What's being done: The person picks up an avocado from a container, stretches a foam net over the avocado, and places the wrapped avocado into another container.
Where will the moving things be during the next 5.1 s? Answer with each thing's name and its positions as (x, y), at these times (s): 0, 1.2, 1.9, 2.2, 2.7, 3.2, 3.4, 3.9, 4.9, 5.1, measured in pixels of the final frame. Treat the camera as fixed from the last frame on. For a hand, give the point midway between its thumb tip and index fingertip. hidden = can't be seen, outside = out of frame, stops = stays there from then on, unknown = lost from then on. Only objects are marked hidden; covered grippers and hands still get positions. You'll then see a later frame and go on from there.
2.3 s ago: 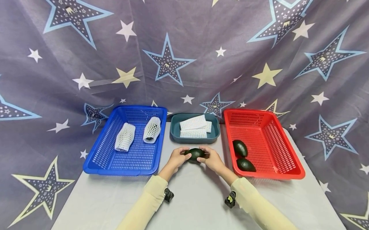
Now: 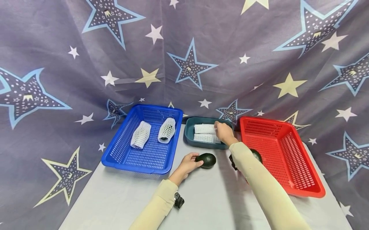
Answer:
white foam net sleeve: (206, 129) (213, 131) (217, 137) (216, 137) (209, 139) (210, 141) (212, 143) (212, 143) (221, 148) (221, 152)
left hand: (196, 157) (205, 139) (207, 143) (204, 139) (208, 149) stops
right hand: (211, 128) (217, 134) (214, 143) (214, 142) (210, 141) (210, 147) (212, 146) (212, 144) (217, 149) (217, 152)

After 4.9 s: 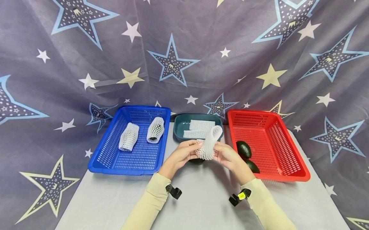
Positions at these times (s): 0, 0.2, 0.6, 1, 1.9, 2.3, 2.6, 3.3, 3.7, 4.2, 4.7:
white foam net sleeve: (209, 143) (210, 147) (206, 151) (206, 153) (200, 151) (198, 147) (197, 149) (196, 153) stops
left hand: (198, 144) (197, 145) (194, 146) (192, 146) (186, 149) (185, 149) (184, 151) (184, 153) (181, 155) (182, 155) (182, 151)
right hand: (205, 145) (206, 148) (204, 151) (203, 153) (201, 155) (201, 149) (200, 149) (199, 155) (197, 158) (198, 158) (196, 153)

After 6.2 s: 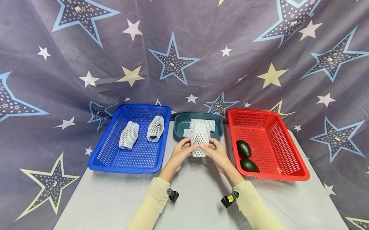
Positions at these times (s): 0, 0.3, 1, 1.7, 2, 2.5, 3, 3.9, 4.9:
dark green avocado: (199, 140) (199, 139) (188, 134) (159, 126) (150, 129) (143, 138) (140, 146) (139, 148) (137, 149)
white foam net sleeve: (199, 139) (199, 139) (188, 133) (159, 126) (150, 128) (143, 137) (140, 144) (140, 147) (138, 148)
left hand: (190, 141) (190, 140) (183, 135) (154, 127) (146, 129) (140, 140) (137, 145) (133, 148) (132, 145)
right hand: (198, 141) (198, 140) (188, 135) (163, 138) (157, 149) (155, 152) stops

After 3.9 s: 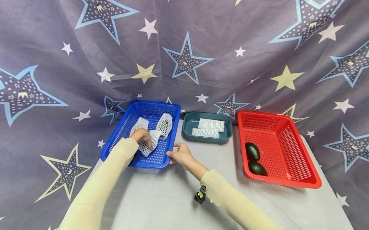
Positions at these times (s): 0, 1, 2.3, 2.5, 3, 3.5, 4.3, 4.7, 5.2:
left hand: (143, 143) (142, 141) (216, 134) (232, 143) (240, 150) stops
right hand: (165, 149) (165, 149) (229, 108) (240, 110) (246, 126) (245, 139) (244, 148) (244, 150) (245, 147)

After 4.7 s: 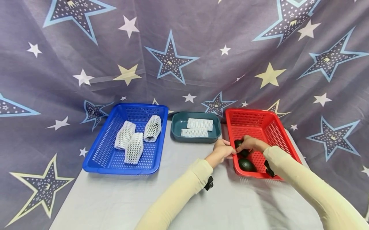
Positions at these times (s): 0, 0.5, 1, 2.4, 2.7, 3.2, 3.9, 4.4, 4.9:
dark green avocado: (242, 148) (242, 146) (250, 126) (212, 134) (206, 134) (202, 135) (201, 142) (199, 148) (196, 152)
left hand: (228, 149) (228, 149) (229, 149) (203, 127) (197, 128) (194, 130) (191, 138) (190, 145) (188, 149)
right hand: (233, 148) (234, 145) (243, 124) (203, 133) (201, 131) (203, 133) (201, 140) (198, 146) (196, 150)

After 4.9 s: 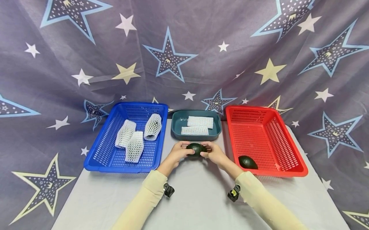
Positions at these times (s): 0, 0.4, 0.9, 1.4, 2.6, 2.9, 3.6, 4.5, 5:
white foam net sleeve: (195, 131) (195, 131) (195, 131) (195, 131) (195, 131) (195, 131) (191, 131) (199, 114) (200, 124)
left hand: (188, 147) (187, 149) (187, 150) (187, 149) (187, 149) (187, 150) (187, 150) (185, 137) (189, 128)
right hand: (196, 148) (195, 150) (195, 151) (195, 151) (195, 123) (193, 128) (196, 133) (198, 119) (199, 130)

